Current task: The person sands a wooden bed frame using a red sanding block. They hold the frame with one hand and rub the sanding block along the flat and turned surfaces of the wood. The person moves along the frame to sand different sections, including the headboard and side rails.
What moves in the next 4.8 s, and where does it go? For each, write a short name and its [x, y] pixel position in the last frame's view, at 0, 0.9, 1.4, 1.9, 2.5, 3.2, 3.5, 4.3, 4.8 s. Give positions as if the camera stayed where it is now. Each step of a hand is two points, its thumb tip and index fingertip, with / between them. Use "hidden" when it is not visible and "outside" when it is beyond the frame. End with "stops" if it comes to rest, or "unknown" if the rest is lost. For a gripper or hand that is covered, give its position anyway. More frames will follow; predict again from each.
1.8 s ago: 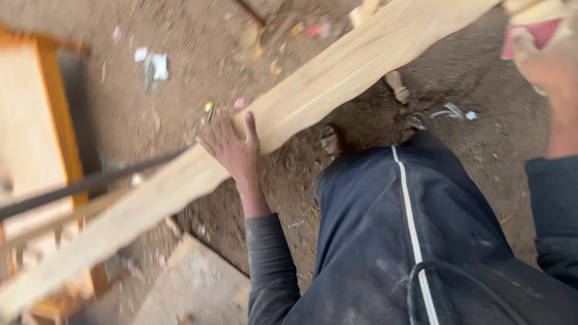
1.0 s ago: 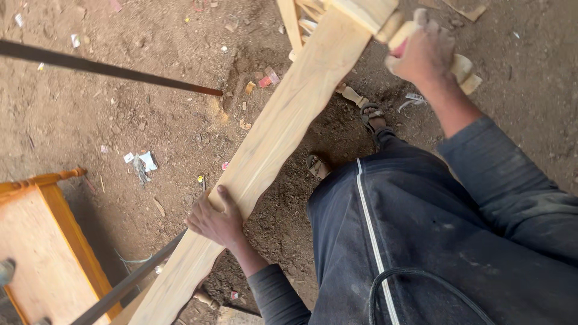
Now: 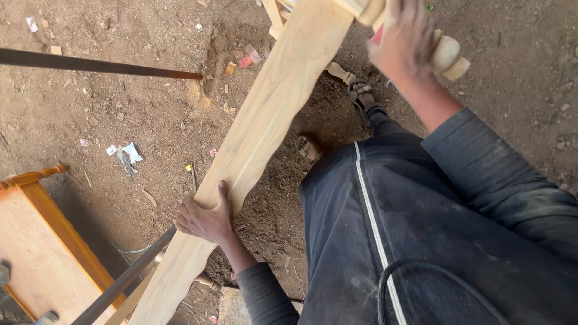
red sandpaper: [378, 36] [387, 16] [401, 10] [409, 21] [424, 21] [415, 35] [416, 40] [406, 21] [408, 28]
right hand: [369, 26]/outside [373, 30]/[382, 5] [394, 52]/[403, 3] [407, 53]/[417, 11] [402, 46]/outside [401, 32]/outside [401, 42]/[418, 6] [394, 53]/outside [395, 64]/[431, 3]

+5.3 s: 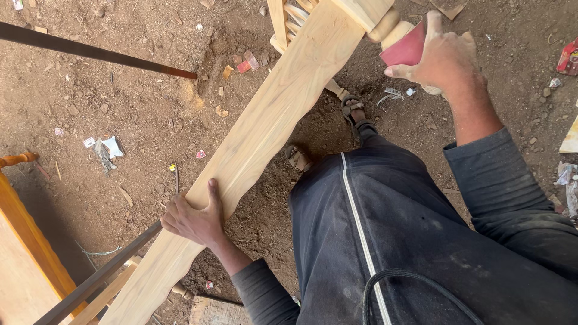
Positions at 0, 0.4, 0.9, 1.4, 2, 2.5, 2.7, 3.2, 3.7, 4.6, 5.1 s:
red sandpaper: [406, 48] [401, 50] [388, 43] [393, 47] [390, 35] [407, 41] [393, 41] [385, 42] [396, 47] [389, 39] [388, 7]
unpainted wooden bed frame: [249, 144] [249, 143] [248, 142] [248, 143] [246, 142] [247, 142] [244, 140] [240, 141] [243, 143] [248, 139] [227, 128]
left hand: [212, 181]/[189, 199] [213, 180]/[189, 198] [212, 180]/[188, 196] [209, 178]/[187, 195] [208, 178]/[186, 194] [208, 177]/[186, 192] [205, 177]/[183, 193] [205, 178]/[177, 191] [207, 182]/[184, 196] [209, 183]/[183, 199] [200, 173]/[174, 186]
right hand: [387, 77]/[434, 17] [385, 80]/[425, 22] [378, 73]/[414, 6] [389, 61]/[411, 10] [384, 64]/[410, 28] [393, 72]/[400, 46] [386, 66]/[410, 33] [378, 66]/[397, 28] [391, 74]/[406, 43] [382, 71]/[382, 56] [368, 39]/[395, 1]

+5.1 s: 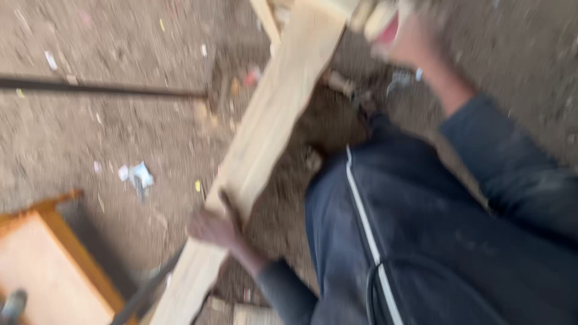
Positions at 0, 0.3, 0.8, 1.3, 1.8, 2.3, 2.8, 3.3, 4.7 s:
red sandpaper: [388, 32] [392, 70] [395, 68] [386, 53] [391, 65] [399, 58] [403, 61] [387, 58] [386, 57]
unpainted wooden bed frame: [250, 155] [267, 164] [273, 167] [273, 168] [274, 169] [274, 167] [272, 167] [272, 167] [267, 170]
left hand: [227, 199]/[205, 212] [230, 206]/[211, 220] [237, 208]/[217, 223] [238, 205]/[217, 221] [240, 207]/[222, 226] [238, 205]/[221, 221] [238, 205]/[221, 221] [236, 204]/[220, 222] [234, 204]/[213, 219]
right hand: [372, 62]/[395, 25] [384, 96]/[401, 70] [383, 86]/[408, 46] [382, 84]/[385, 72] [382, 86]/[399, 45] [377, 82]/[412, 30] [389, 87]/[412, 29] [364, 93]/[394, 28] [366, 72]/[378, 63]

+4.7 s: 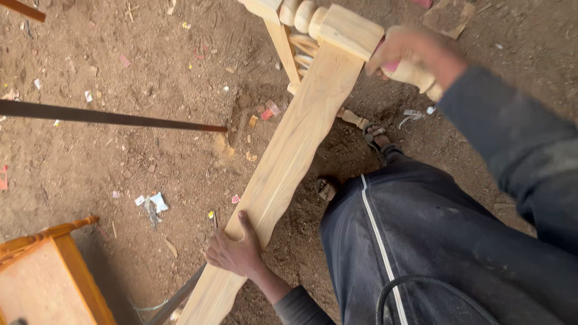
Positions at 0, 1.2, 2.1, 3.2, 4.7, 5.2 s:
red sandpaper: [390, 64] [380, 56] [381, 60] [389, 57] [390, 53] [396, 57]
right hand: [370, 80]/[382, 71] [375, 82]/[383, 66] [382, 80]/[399, 63] [365, 73]/[366, 71] [372, 77]/[376, 71] [384, 90]/[387, 78]

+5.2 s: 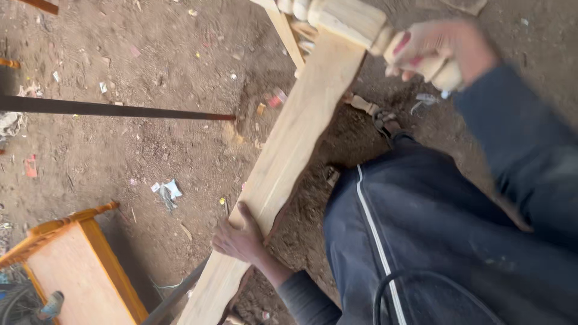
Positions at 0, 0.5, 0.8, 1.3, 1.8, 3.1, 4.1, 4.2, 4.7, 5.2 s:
red sandpaper: [404, 45] [418, 43] [415, 64] [428, 71] [450, 29] hidden hidden hidden [427, 39] [431, 29]
right hand: [391, 80]/[394, 67] [409, 77]/[403, 69] [415, 72]/[426, 41] [424, 74]/[436, 39] [451, 22]/[411, 18] [421, 24]/[426, 23] [410, 50]/[408, 27] [403, 49]/[403, 23] [408, 49]/[407, 23] [417, 37]/[408, 28]

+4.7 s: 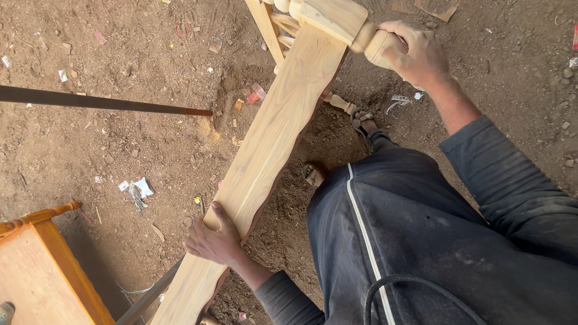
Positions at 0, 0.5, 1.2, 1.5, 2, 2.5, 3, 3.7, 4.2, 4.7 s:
red sandpaper: [404, 41] [408, 31] [401, 32] [407, 23] [392, 29] [391, 62] [388, 56] [391, 59] [386, 49] [374, 53]
right hand: [385, 50]/[385, 24] [394, 38]/[386, 29] [383, 47]/[389, 24] [394, 25]/[412, 6] [372, 56]/[389, 22] [377, 96]/[396, 31] [367, 93]/[396, 28] [376, 59]/[399, 25] [369, 89]/[398, 47] [361, 98]/[391, 32]

